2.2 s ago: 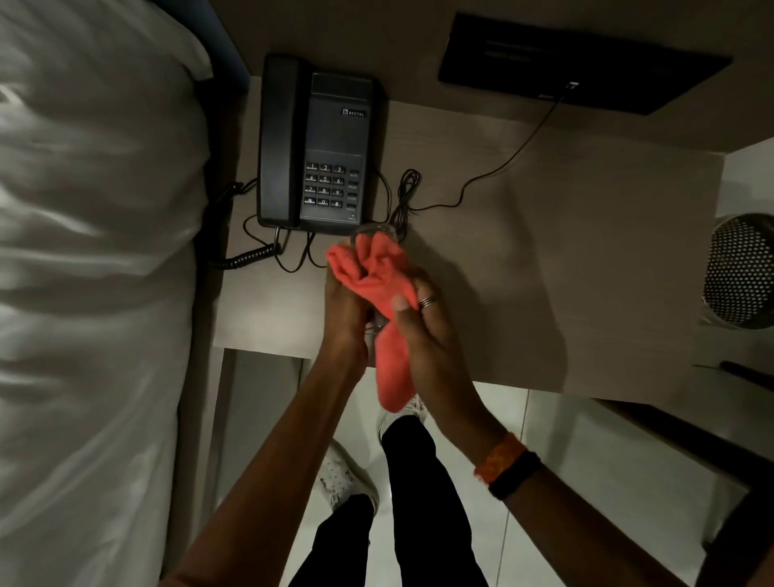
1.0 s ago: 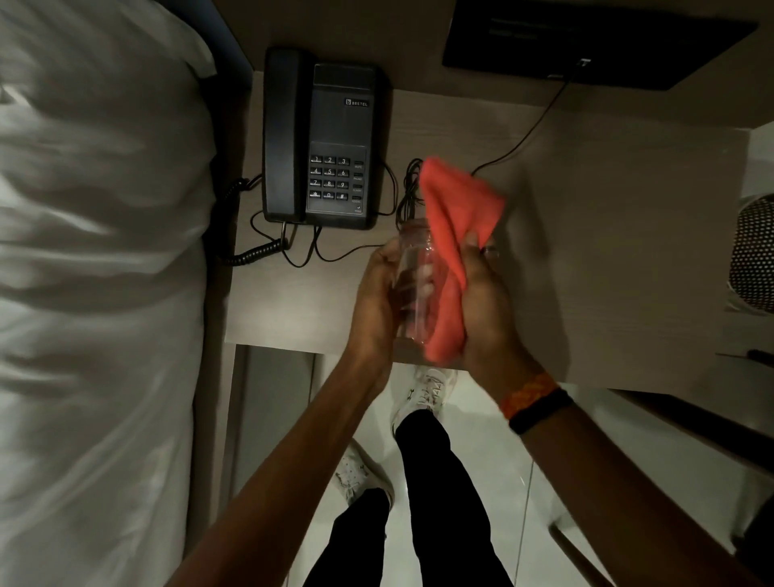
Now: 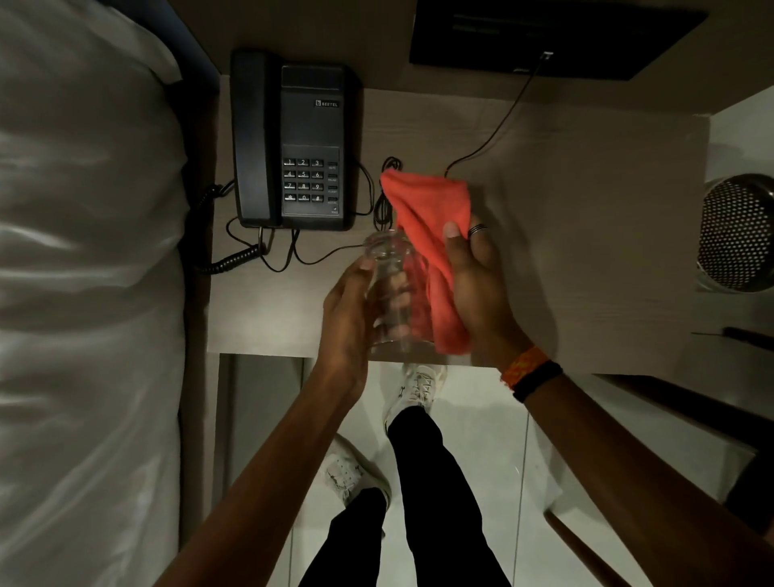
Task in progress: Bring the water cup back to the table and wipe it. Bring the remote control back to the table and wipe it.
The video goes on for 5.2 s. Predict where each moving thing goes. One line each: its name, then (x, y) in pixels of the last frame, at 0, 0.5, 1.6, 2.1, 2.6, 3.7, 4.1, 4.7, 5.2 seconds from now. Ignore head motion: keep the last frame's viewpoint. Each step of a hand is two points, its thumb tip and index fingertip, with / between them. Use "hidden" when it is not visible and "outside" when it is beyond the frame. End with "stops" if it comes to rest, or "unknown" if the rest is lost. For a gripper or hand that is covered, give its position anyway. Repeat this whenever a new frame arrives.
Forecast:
clear drinking glass: (397, 290) (434, 269) (638, 136) (644, 128) stops
red cleaning cloth: (433, 248) (437, 323) (437, 323) (437, 323) (450, 295) (214, 267) (35, 245) (325, 350) (518, 322)
black remote control: hidden hidden hidden hidden outside outside outside (264, 252) (348, 291)
left hand: (364, 261)/(390, 259) (432, 238)/(446, 245) (667, 79)/(648, 132) (504, 193)/(497, 177) (193, 382)/(182, 348) outside unknown
right hand: (452, 229)/(441, 226) (447, 295)/(459, 223) (620, 160)/(647, 131) (565, 248)/(591, 214) (364, 329)/(339, 294) unknown

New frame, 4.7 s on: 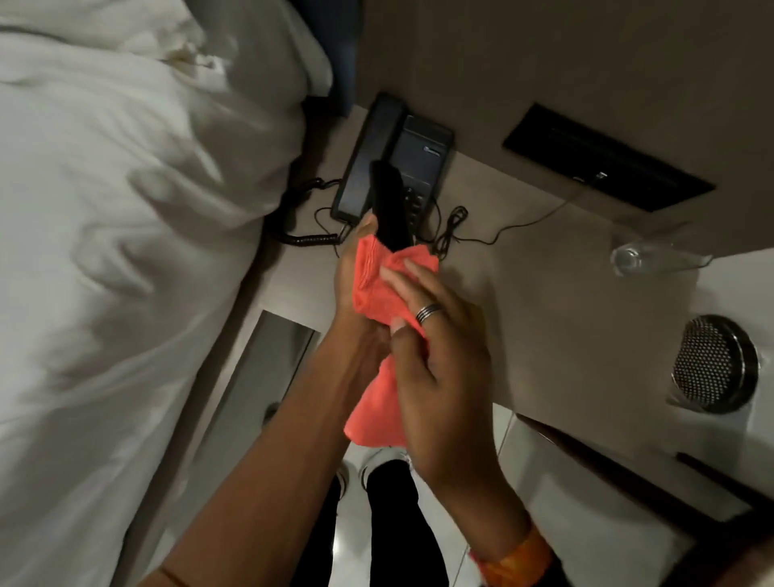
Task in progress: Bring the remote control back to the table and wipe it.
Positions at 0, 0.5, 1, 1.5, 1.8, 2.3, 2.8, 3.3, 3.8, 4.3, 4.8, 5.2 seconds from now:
red cleaning cloth: (385, 327) (544, 353) (483, 266) (454, 270) (456, 328) (447, 351) (480, 364) (480, 364) (480, 364) (458, 363) outside outside
black remote control: (391, 230) (419, 286) (464, 297) (464, 275) (471, 281) (446, 227) (549, 300) (554, 283) stops
left hand: (375, 224)/(406, 239) (421, 246)/(438, 267) (461, 275)/(481, 272) (454, 272)/(491, 281) (453, 269)/(499, 286) (439, 222)/(444, 209) (544, 297)/(552, 298) (548, 277)/(543, 276) (539, 274)/(542, 276) (441, 395)/(456, 358) outside outside
right hand: (404, 322)/(389, 271) (600, 303)/(581, 270) (510, 221)/(513, 185) (467, 296)/(465, 258) (473, 349)/(464, 316) (460, 375)/(435, 355) (563, 311)/(554, 302) (573, 292)/(570, 288) (588, 291)/(575, 297) (462, 396)/(478, 366) outside outside

